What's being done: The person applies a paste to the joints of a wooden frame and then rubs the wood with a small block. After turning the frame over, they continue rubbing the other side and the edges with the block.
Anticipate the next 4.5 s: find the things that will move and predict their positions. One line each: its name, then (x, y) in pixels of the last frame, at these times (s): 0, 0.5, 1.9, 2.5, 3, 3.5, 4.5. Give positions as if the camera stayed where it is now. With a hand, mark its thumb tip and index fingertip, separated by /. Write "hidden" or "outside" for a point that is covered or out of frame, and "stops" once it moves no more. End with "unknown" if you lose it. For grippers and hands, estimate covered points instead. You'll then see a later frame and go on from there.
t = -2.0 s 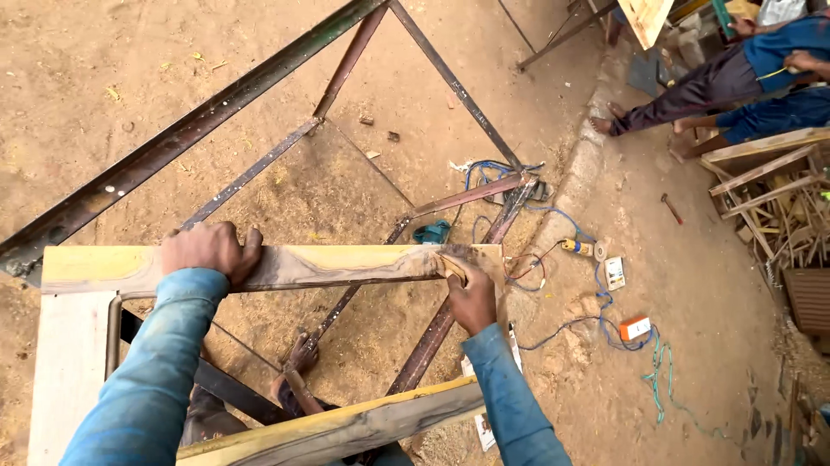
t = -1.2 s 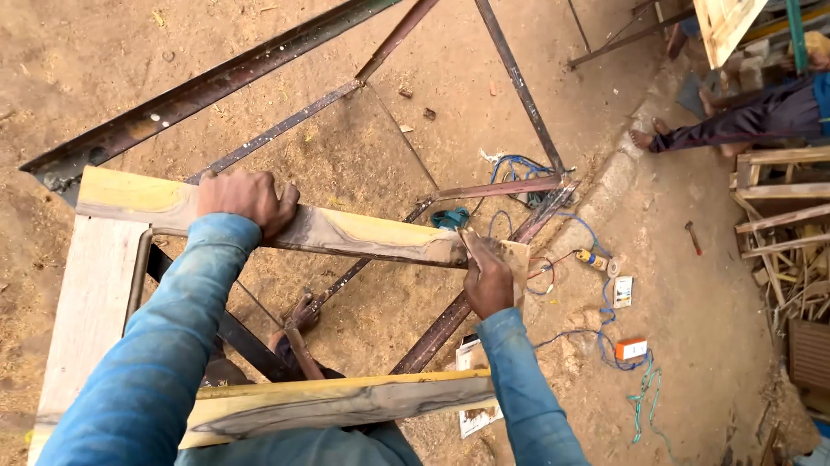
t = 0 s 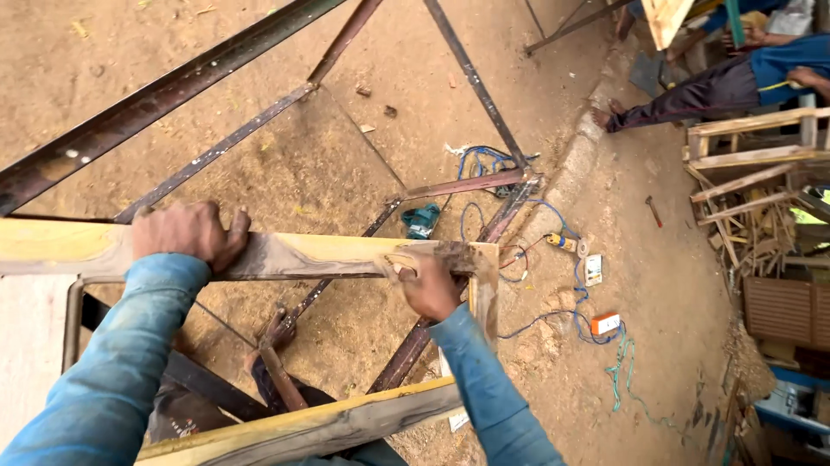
rectangular wooden frame: (246, 343) (250, 349) (305, 347) (299, 335) (284, 351) (272, 347) (267, 345)
small sanding block: (394, 268) (428, 255) (466, 252) (508, 233) (420, 251) (486, 265) (489, 266)
left hand: (248, 213)/(211, 233) (253, 215)/(220, 232) (239, 219)/(196, 240) (227, 217)/(192, 232) (228, 226)/(194, 246) (223, 224)/(182, 249) (219, 229)/(178, 253)
right hand: (414, 266)/(411, 249) (438, 268)/(425, 245) (476, 273)/(466, 244) (507, 241)/(512, 233) (424, 258)/(429, 240) (477, 264)/(478, 249) (479, 270)/(495, 271)

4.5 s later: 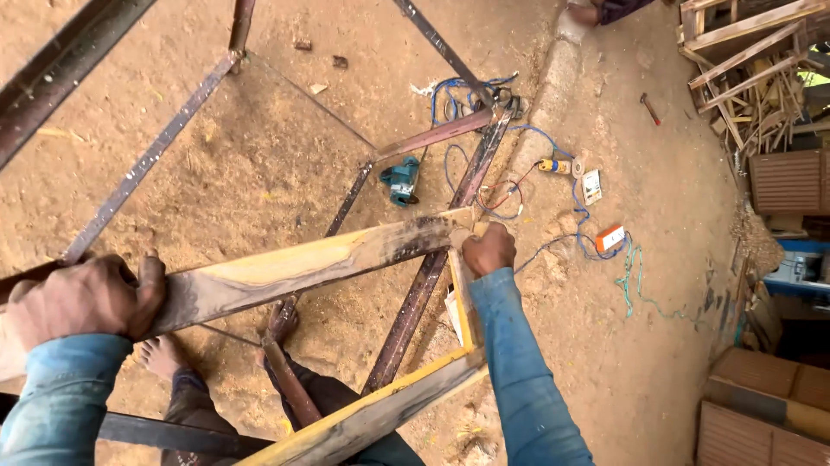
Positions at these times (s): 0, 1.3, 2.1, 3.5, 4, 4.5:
rectangular wooden frame: (246, 375) (256, 362) (251, 377) (229, 385) (230, 383) (241, 383)
small sanding block: (475, 232) (467, 233) (501, 228) (440, 266) (464, 230) (378, 268)
right hand: (464, 239)/(482, 236) (477, 247)/(467, 222) (494, 232)/(491, 216) (429, 285)/(426, 263) (453, 238)/(464, 228) (386, 288)/(378, 262)

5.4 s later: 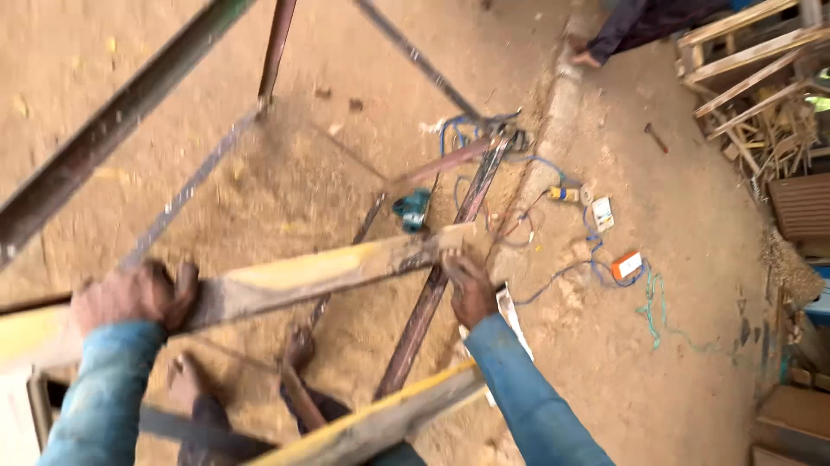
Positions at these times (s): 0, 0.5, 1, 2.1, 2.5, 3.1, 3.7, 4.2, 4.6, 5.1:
rectangular wooden frame: (259, 375) (257, 382) (258, 378) (231, 387) (237, 384) (251, 376) (251, 378) (265, 372) (300, 346) (328, 343)
small sanding block: (450, 268) (463, 243) (407, 258) (411, 257) (440, 256) (365, 260) (493, 259) (488, 319) (489, 307) (344, 277)
left hand: (187, 262)/(154, 288) (186, 268)/(155, 304) (186, 261)/(156, 291) (192, 262)/(160, 288) (194, 268)/(161, 292) (186, 258)/(154, 296) (183, 267)/(153, 294) (182, 253)/(150, 282) (211, 230)/(181, 253) (183, 258)/(107, 222)
right hand: (464, 281)/(450, 259) (457, 254)/(463, 244) (409, 262)/(403, 246) (427, 264)/(406, 248) (442, 260)/(428, 244) (373, 272)/(376, 261) (498, 264)/(493, 245) (498, 331)/(489, 312) (471, 303)/(472, 288) (331, 281)/(330, 255)

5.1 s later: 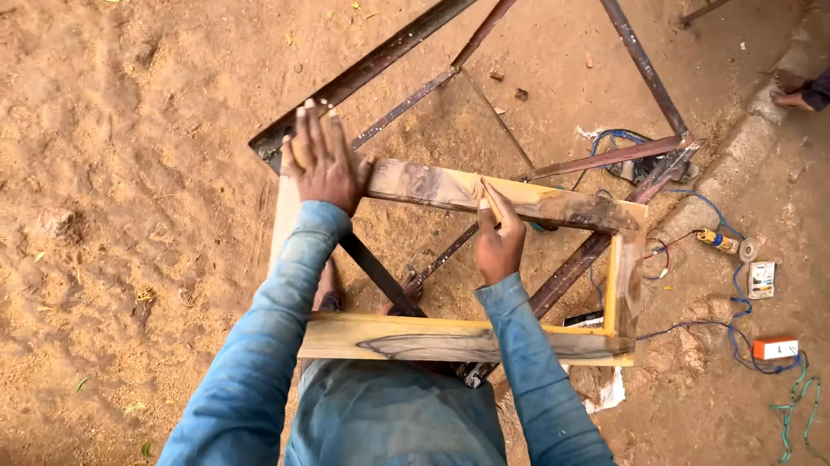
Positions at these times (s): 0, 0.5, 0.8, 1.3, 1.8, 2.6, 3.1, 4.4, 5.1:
rectangular wooden frame: (456, 265) (449, 259) (444, 262) (416, 271) (430, 270) (416, 267) (430, 277) (423, 271) (423, 271)
small sanding block: (493, 203) (411, 190) (427, 219) (412, 191) (395, 162) (373, 170) (353, 161) (406, 198) (378, 171)
left hand: (373, 161)/(337, 120) (330, 177)/(266, 179) (336, 162)/(286, 177) (326, 154)/(305, 182) (318, 147)/(290, 174) (311, 155)/(295, 171) (300, 161)/(268, 175) (291, 142)/(271, 172) (291, 137)/(261, 165)
right hand: (483, 202)/(485, 184) (411, 214)/(402, 185) (423, 233)/(405, 211) (423, 194)/(402, 186) (399, 177)/(390, 165) (377, 183)/(365, 165) (359, 156)/(342, 152) (415, 214)/(400, 198) (389, 174)/(371, 169)

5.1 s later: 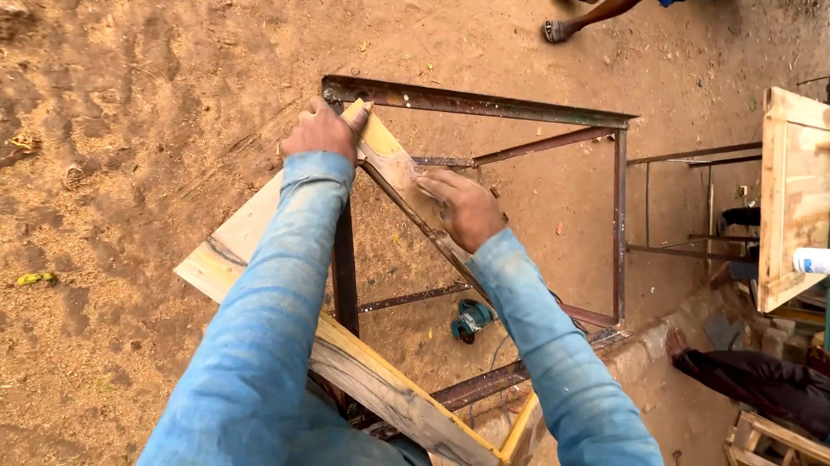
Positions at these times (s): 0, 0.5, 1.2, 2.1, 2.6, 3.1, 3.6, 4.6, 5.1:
rectangular wooden frame: (402, 304) (409, 301) (396, 297) (381, 297) (387, 316) (379, 310) (382, 310) (409, 295) (394, 295)
small sanding block: (431, 188) (467, 268) (392, 217) (389, 181) (452, 180) (431, 209) (424, 167) (446, 213) (495, 227)
left hand: (371, 107)/(316, 110) (369, 104)/(309, 104) (364, 102)/(310, 105) (363, 122)/(312, 124) (367, 123)/(314, 121) (356, 110)/(305, 114) (352, 116)/(301, 120) (351, 103)/(298, 112) (348, 105)/(294, 114)
right hand: (438, 197)/(426, 182) (477, 267)/(458, 257) (403, 223)/(399, 191) (411, 198)/(383, 181) (444, 188)/(437, 170) (443, 224)/(426, 193) (439, 184)/(418, 158) (449, 218)/(442, 195) (495, 236)/(480, 221)

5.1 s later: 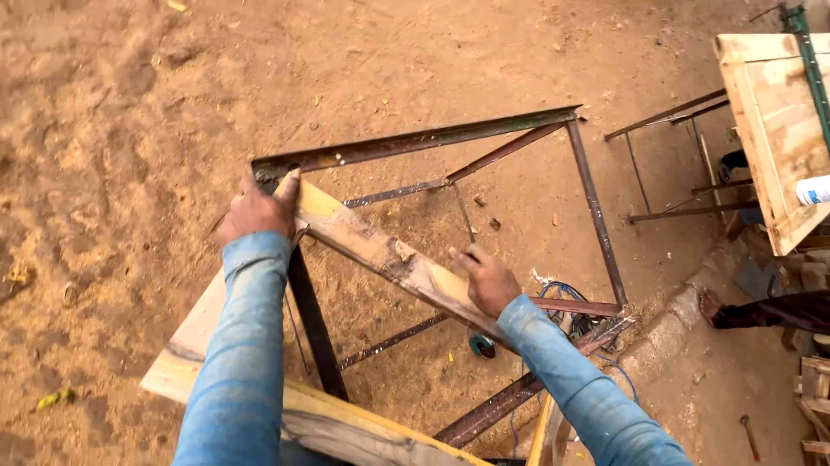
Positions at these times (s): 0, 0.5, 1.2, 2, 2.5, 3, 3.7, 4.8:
rectangular wooden frame: (376, 349) (366, 363) (361, 363) (365, 348) (361, 348) (354, 377) (360, 366) (385, 350)
small sanding block: (464, 263) (409, 259) (416, 267) (381, 253) (373, 235) (442, 313) (382, 276) (391, 255)
left hand: (298, 180)/(252, 196) (296, 184)/(249, 193) (297, 179)/(248, 190) (296, 177)/(254, 192) (305, 169)/(253, 171) (309, 179)/(257, 185) (317, 187)/(276, 199) (333, 197)/(289, 211)
right hand: (466, 272)/(450, 259) (421, 271)/(395, 265) (407, 283)/(409, 269) (393, 273)/(380, 251) (398, 231)/(369, 220) (458, 315)/(425, 311) (385, 283)/(372, 258) (402, 265)/(379, 256)

